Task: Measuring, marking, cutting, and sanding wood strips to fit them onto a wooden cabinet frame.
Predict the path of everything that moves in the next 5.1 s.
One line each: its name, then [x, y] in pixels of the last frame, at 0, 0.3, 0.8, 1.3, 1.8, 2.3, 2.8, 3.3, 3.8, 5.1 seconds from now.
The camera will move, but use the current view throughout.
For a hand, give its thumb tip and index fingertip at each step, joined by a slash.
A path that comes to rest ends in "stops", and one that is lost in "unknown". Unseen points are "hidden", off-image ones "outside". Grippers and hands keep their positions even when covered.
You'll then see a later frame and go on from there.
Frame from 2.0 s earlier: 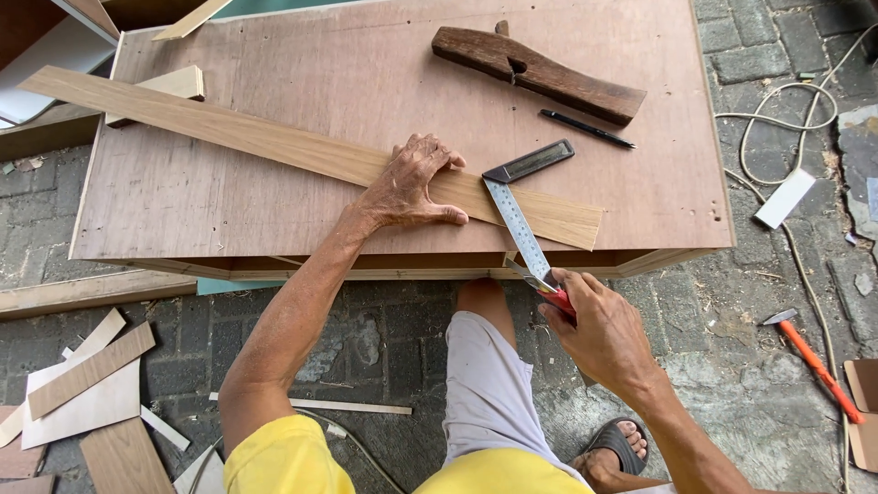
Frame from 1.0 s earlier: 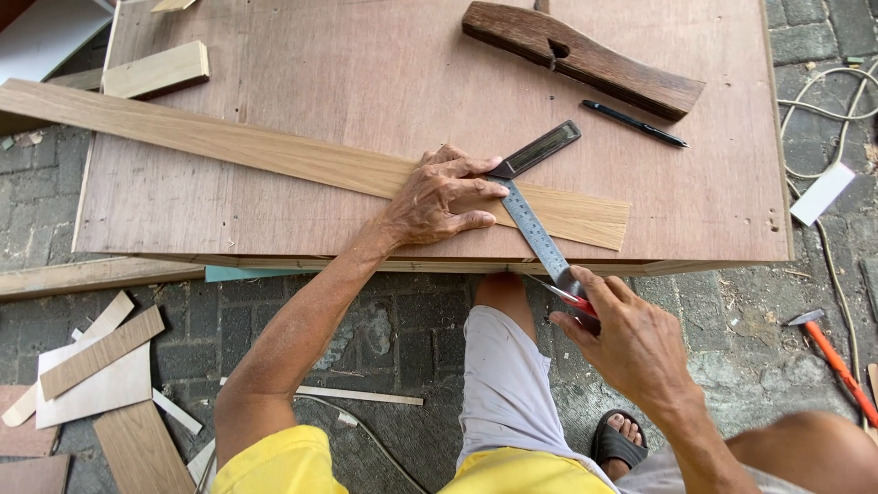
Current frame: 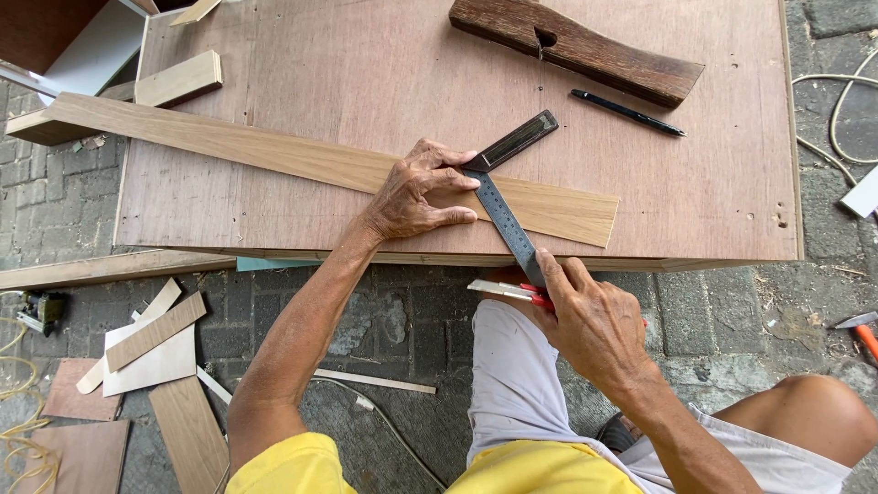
long wood veneer strip: [329, 162] [329, 163] [330, 163] [337, 164] [341, 164] [342, 165] [344, 165] [339, 166] [303, 172] [324, 156]
red utility knife: [530, 294] [513, 294] [522, 292] [526, 294] [529, 296] [529, 299] [530, 301] [543, 294] [566, 252] [526, 211]
left hand: [478, 217]/[479, 185] [482, 219]/[480, 169] [468, 211]/[471, 180] [470, 212]/[477, 183] [469, 212]/[479, 186] [470, 213]/[479, 187] [470, 214]/[480, 188] [471, 213]/[477, 192] [467, 220]/[481, 207] [497, 215]/[481, 195]
right hand: [533, 304]/[543, 254] [519, 303]/[521, 249] [522, 303]/[527, 243] [525, 303]/[529, 244] [530, 305]/[528, 244] [531, 307]/[528, 246] [531, 307]/[529, 245] [542, 308]/[541, 241] [577, 285]/[567, 246] [513, 230]/[537, 238]

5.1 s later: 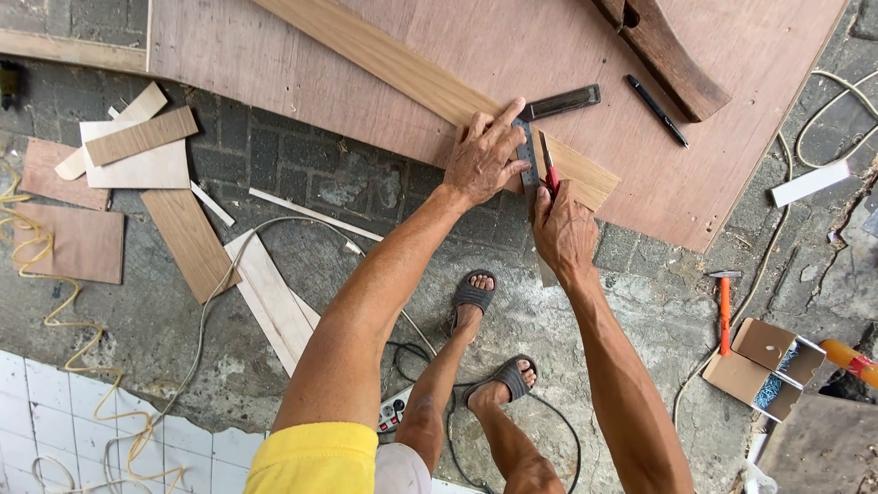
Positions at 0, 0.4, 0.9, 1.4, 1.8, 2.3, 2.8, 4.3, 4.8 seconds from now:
red utility knife: [551, 177] [546, 172] [540, 166] [540, 164] [545, 186] [549, 210] [556, 225] [545, 188] [550, 213]
left hand: [526, 165]/[519, 144] [525, 167]/[522, 130] stops
right hand: [538, 191]/[551, 198] [537, 184]/[550, 194] [532, 181]/[546, 191] [533, 179]/[547, 192] [537, 201]/[551, 210] [540, 224]/[555, 235] [549, 235]/[561, 246] [537, 208]/[552, 218] [542, 232]/[554, 239]

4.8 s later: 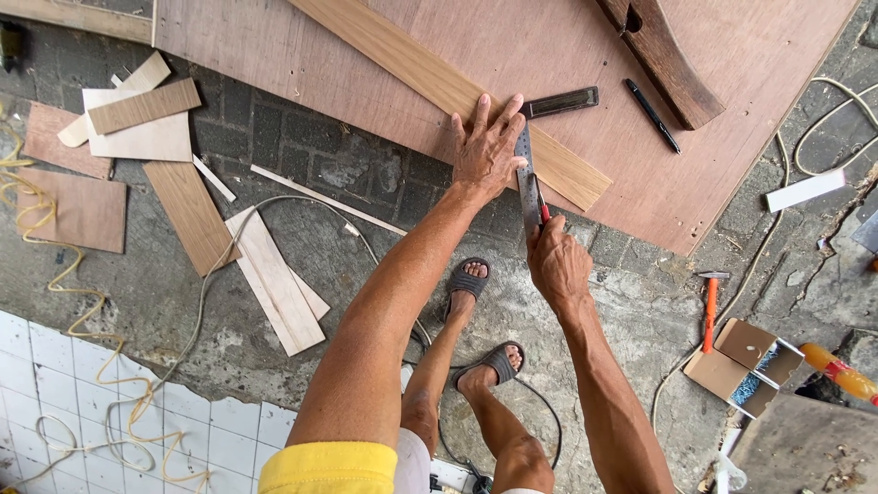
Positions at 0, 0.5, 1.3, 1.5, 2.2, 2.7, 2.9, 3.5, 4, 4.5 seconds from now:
long wood veneer strip: [398, 52] [403, 62] [375, 41] [390, 50] [407, 64] [407, 63] [407, 66] [410, 65] [417, 73] [410, 66]
metal try square with black handle: [524, 147] [520, 149] [506, 43] stops
red utility knife: [543, 211] [544, 235] [584, 63] [548, 165] [532, 168] [532, 165] [532, 164] [536, 181] [538, 206] [555, 224]
left hand: [521, 163]/[523, 121] [521, 166]/[520, 115] [509, 149]/[488, 87] [506, 155]/[492, 89] [508, 158]/[498, 91] stops
right hand: [535, 229]/[545, 236] [515, 249]/[541, 248] [547, 93]/[589, 80] [538, 177]/[544, 183] [524, 183]/[539, 191] [523, 181]/[536, 191] [524, 177]/[535, 188] [527, 199]/[541, 209] [530, 223]/[543, 232] [544, 234]/[551, 243]

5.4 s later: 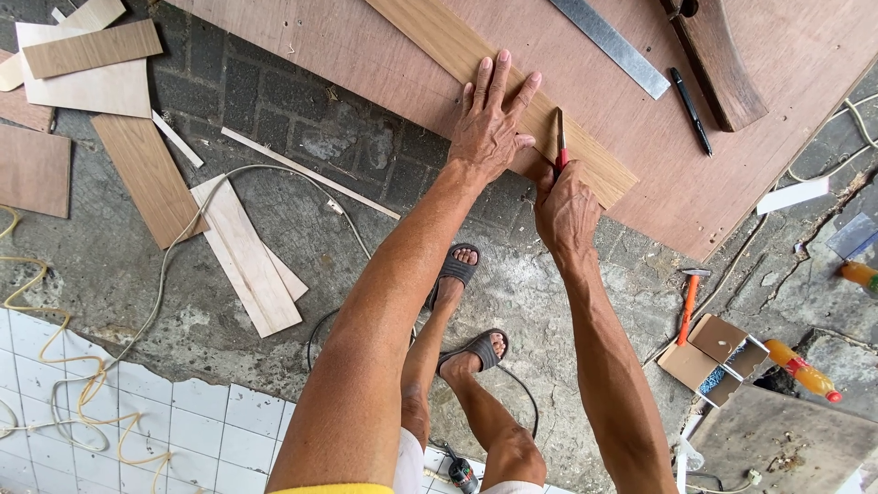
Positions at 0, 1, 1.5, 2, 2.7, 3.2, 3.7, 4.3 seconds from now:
long wood veneer strip: [432, 30] [433, 32] [430, 30] outside [387, 2] [374, 3] [378, 6] outside
red utility knife: [561, 158] [563, 195] [569, 218] [647, 170] [626, 217] [638, 329] [745, 239] [777, 72]
small angled veneer offcut: hidden hidden hidden hidden [573, 215] [559, 320] [513, 266] [513, 266]
left hand: [531, 144]/[538, 73] [531, 142]/[535, 71] [532, 144]/[536, 69] [527, 155]/[553, 83] [553, 137]/[535, 128] [548, 126]/[530, 123] [589, 146]/[603, 109] [486, 304]/[468, 283]
right hand: [549, 169]/[560, 180] [554, 208]/[563, 220] [560, 232]/[569, 242] [610, 179]/[629, 190] [596, 223]/[618, 237] [601, 327]/[614, 336] [742, 254]/[750, 244] outside

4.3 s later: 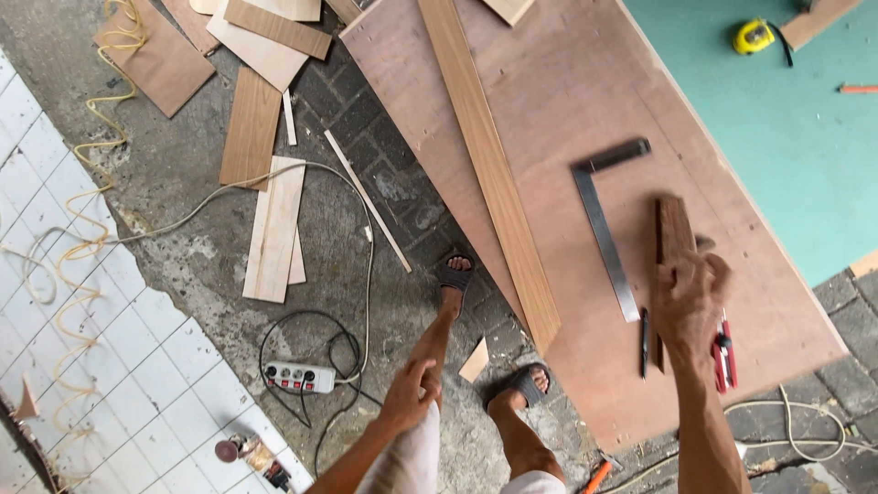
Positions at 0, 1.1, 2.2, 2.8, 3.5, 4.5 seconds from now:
long wood veneer strip: [476, 130] [471, 99] [580, 313] [562, 334] [503, 370] [495, 384]
dark red sanding block: hidden [730, 378] outside [516, 475] [458, 471] [456, 468]
left hand: [439, 381]/[435, 357] [501, 259]/[535, 244] [556, 384]/[582, 399] [554, 407]/[554, 398] [494, 435]/[489, 430] [488, 441]/[480, 443]
right hand: [664, 265]/[685, 250] [694, 410]/[698, 354] outside [526, 489]/[543, 464] [462, 483]/[487, 463] [462, 478]/[483, 465]

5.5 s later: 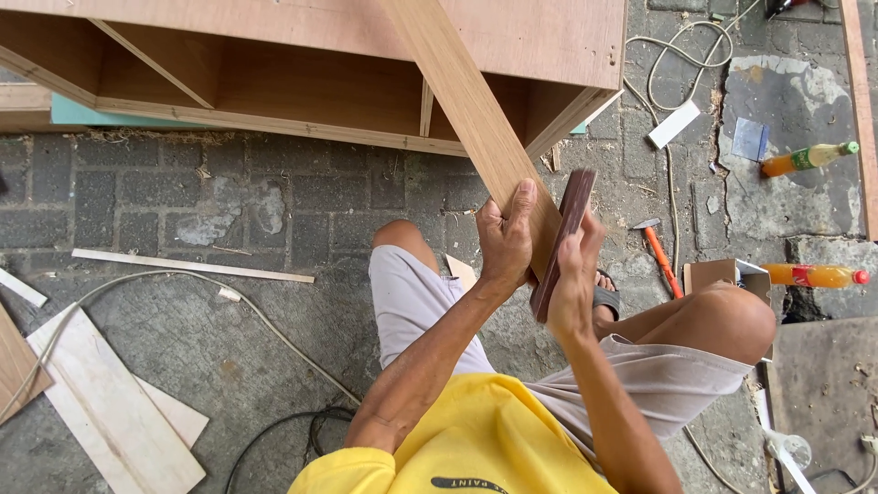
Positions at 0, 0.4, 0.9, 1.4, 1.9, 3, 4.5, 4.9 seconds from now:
long wood veneer strip: [450, 75] [452, 65] [448, 47] [452, 65] [451, 58] [412, 69] [452, 108] [453, 108]
dark red sanding block: [562, 244] [551, 284] [532, 308] [599, 273] [556, 293] [559, 294] [514, 302] [520, 304]
left hand: [528, 187]/[530, 210] [533, 185]/[532, 207] [525, 179]/[524, 201] [538, 200]/[530, 185] [511, 176]/[515, 180] [430, 142]/[481, 134] [482, 158]/[469, 167] [484, 159]/[471, 167]
right hand: [569, 249]/[567, 218] [567, 272]/[566, 238] [553, 294]/[543, 267] [617, 274]/[617, 242] [586, 286]/[568, 254] [577, 297]/[561, 252] [538, 287]/[485, 288] [549, 288]/[495, 290]

